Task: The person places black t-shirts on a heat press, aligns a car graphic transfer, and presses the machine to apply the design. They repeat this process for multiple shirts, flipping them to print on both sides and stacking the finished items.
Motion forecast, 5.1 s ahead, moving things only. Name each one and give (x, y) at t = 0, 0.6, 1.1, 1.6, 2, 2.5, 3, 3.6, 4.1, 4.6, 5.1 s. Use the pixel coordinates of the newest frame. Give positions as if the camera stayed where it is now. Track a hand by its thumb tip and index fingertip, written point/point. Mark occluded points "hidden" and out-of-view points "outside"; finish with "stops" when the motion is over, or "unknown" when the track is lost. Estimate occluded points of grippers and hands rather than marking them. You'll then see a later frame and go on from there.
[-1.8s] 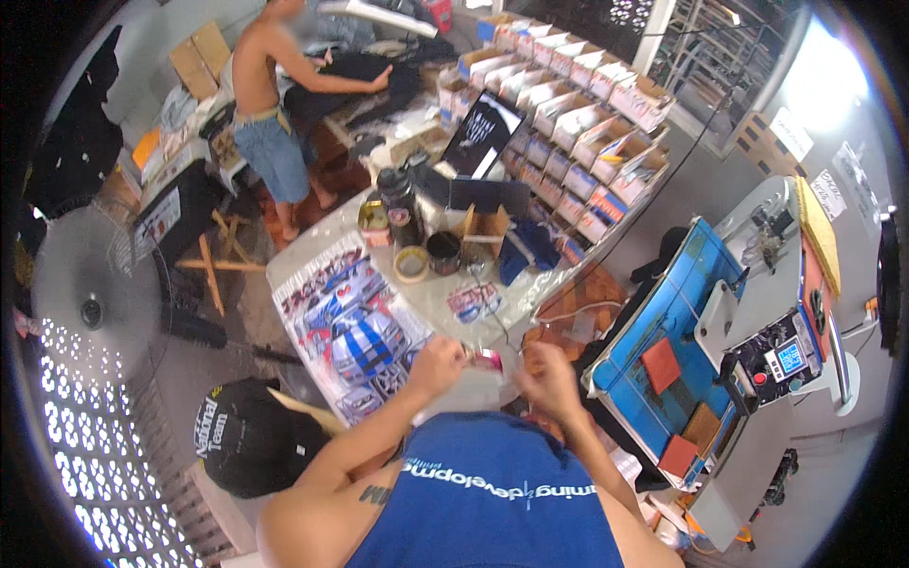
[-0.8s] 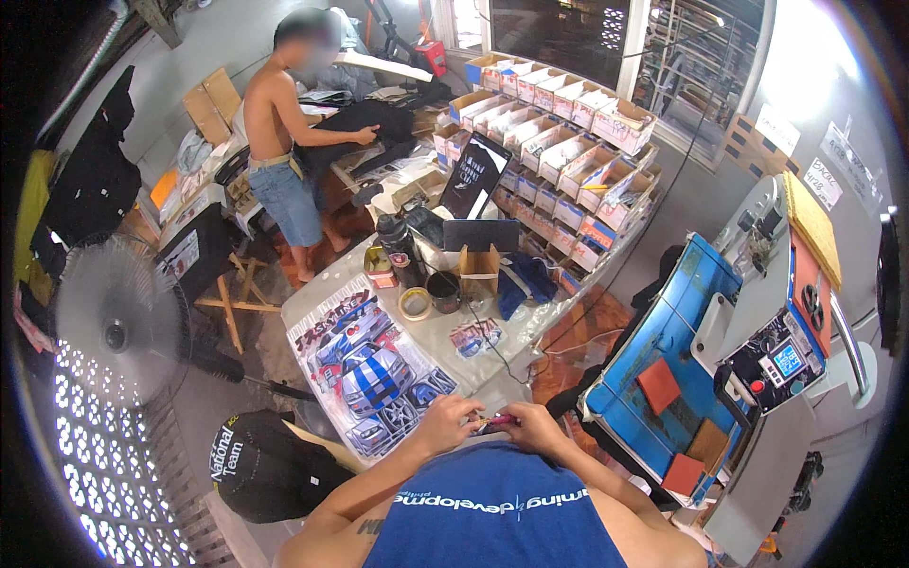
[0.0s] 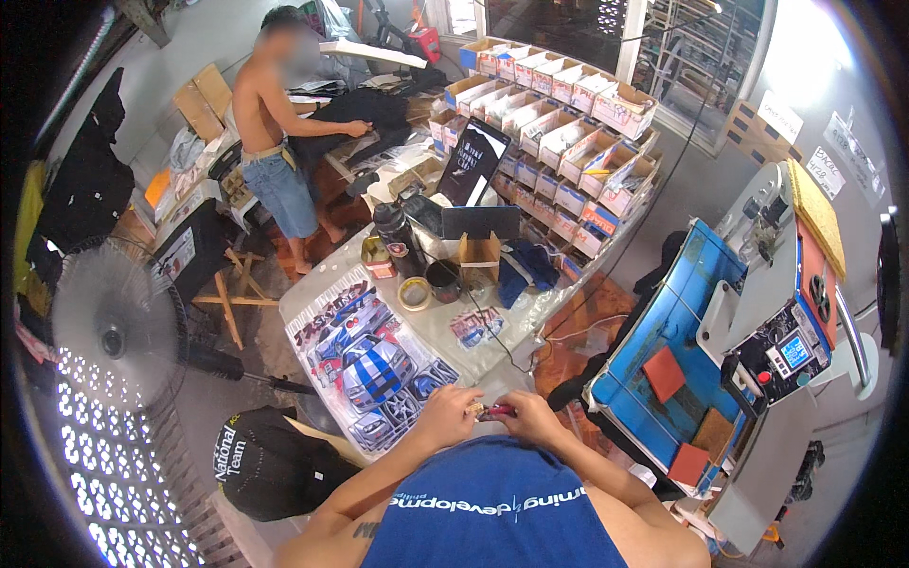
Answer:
pink cracker packet: (498, 410) (443, 322) (431, 311) stops
cracker: (474, 409) (419, 419) (367, 405) outside hidden hidden hidden (549, 555) (431, 309) stops
blue sliding heat press head: (699, 352) (699, 352) (699, 352) (699, 352) (699, 352) (708, 359) (703, 359) (722, 353) (734, 348) (745, 350) (783, 317)
left hand: (473, 414)/(480, 392) (411, 422)/(408, 405) (360, 412)/(362, 393) outside unknown
right hand: (499, 416)/(498, 406) (450, 324)/(458, 320) (456, 320)/(462, 303) (665, 365)/(676, 349) (699, 401)/(711, 390) (716, 380)/(737, 356) (713, 377)/(738, 350) (727, 385)/(750, 360) (751, 402)/(769, 397) (764, 418)/(778, 415) (774, 431)/(786, 427)

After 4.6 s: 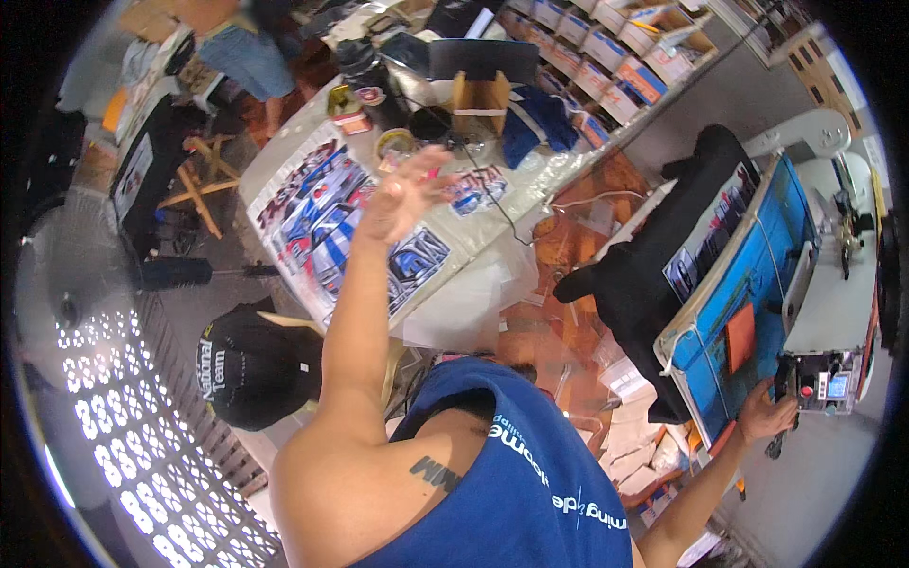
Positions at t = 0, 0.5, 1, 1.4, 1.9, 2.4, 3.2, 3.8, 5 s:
blue sliding heat press head: (774, 291) (814, 268) (820, 315) (802, 357) (792, 365) (790, 368) (783, 397) (785, 399) hidden
black t-shirt with car graphic: (675, 256) (675, 256) (675, 256) (675, 256) (675, 256) (675, 256) (675, 256) (675, 256) outside
right hand: (777, 377)/(790, 383) (779, 393)/(791, 395) (779, 414)/(793, 414) (773, 431)/(792, 432) (765, 443)/(790, 443) (756, 447)/(784, 446) (761, 464)/(782, 470) (766, 471)/(784, 476) unknown

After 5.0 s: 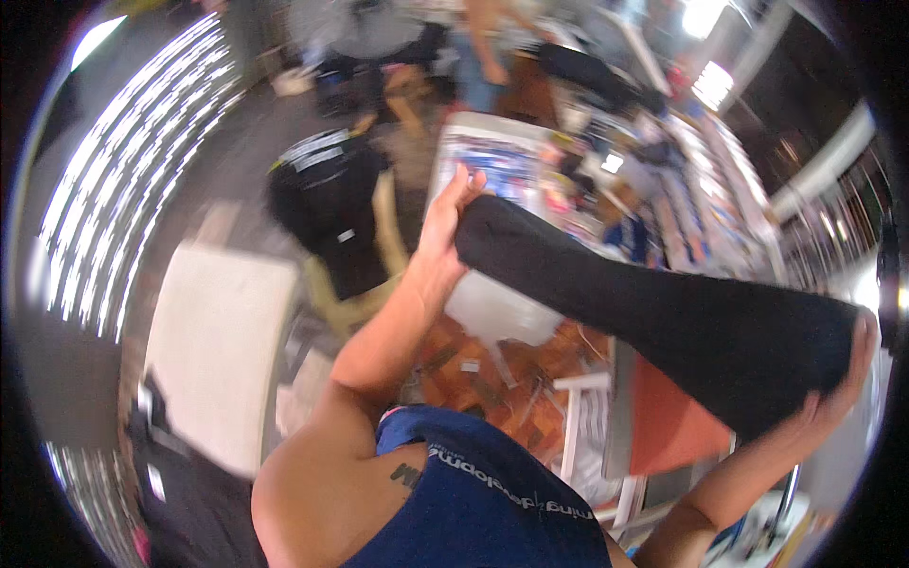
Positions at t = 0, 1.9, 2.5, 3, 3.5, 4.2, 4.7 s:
black t-shirt with car graphic: (675, 319) (204, 359) (204, 359) (204, 359) (204, 359) (204, 359) hidden
plain black t-shirt: (352, 258) (352, 258) (350, 249) (420, 255) (495, 450) (442, 490) (486, 428)
left hand: (454, 157)/(487, 168) (397, 273)/(399, 280) (334, 250)/(330, 251) (353, 244)/(363, 233) (477, 447)/(486, 446) (441, 461)/(453, 453) (492, 381)/(505, 375)
right hand: (853, 326)/(864, 299) (500, 436)/(506, 440) (454, 339)/(460, 342) (464, 285)/(469, 283) (481, 479)/(495, 473) (400, 543)/(397, 536) (457, 474)/(469, 471)

